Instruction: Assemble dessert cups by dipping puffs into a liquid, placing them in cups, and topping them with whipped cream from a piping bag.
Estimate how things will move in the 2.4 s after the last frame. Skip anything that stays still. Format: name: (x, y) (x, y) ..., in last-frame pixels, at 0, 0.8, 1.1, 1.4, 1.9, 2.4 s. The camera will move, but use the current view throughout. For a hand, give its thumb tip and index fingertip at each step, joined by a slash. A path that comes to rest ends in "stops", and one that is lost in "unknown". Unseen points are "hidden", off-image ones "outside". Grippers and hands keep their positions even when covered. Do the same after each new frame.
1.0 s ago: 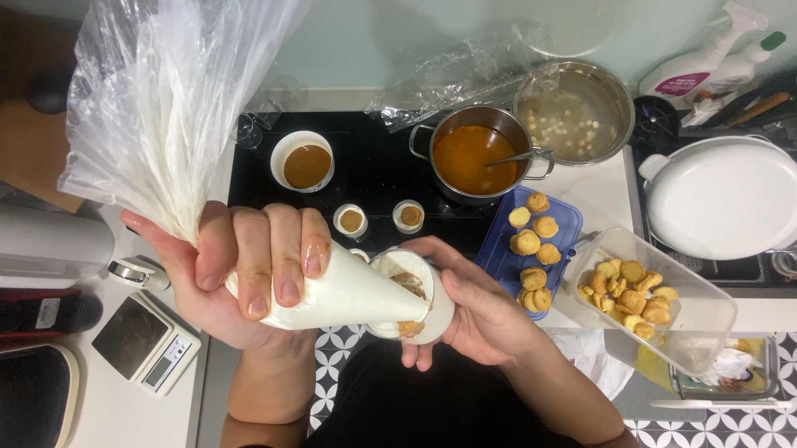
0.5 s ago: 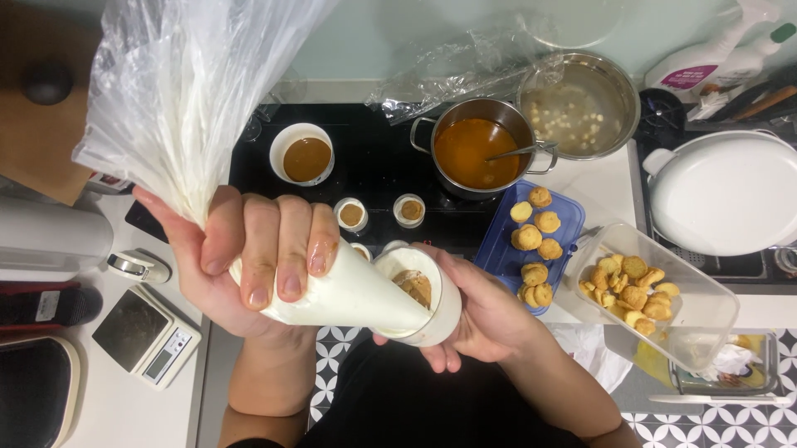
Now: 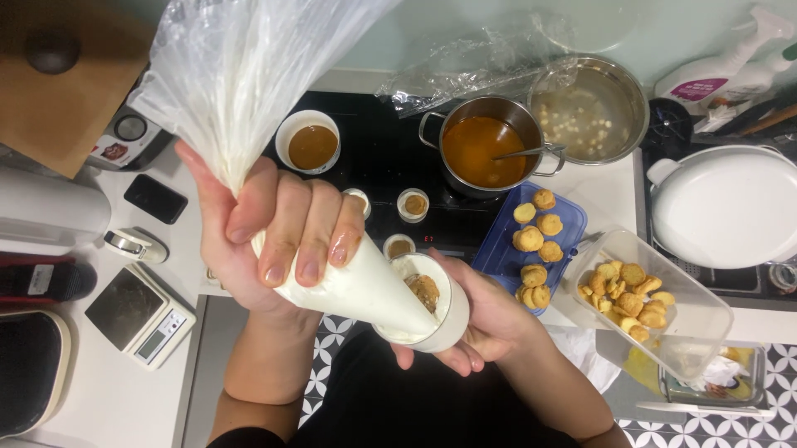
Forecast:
clear piping bag of whipped cream: (255, 193) (248, 302) (299, 242) (331, 247) (311, 226) (316, 238)
white dessert cup with puffs and cream: (421, 302) (438, 300) (432, 296) (434, 275) (431, 287) (429, 284)
left hand: (175, 150)/(237, 252) (162, 331)/(275, 373) (255, 286)/(312, 295) (280, 323)/(337, 299) (242, 298)/(312, 309) (238, 318)/(314, 308)
right hand: (441, 250)/(392, 303) (458, 252)/(409, 265) (459, 249)/(411, 254) (461, 233)/(414, 259) (456, 241)/(407, 259) (452, 240)/(405, 256)

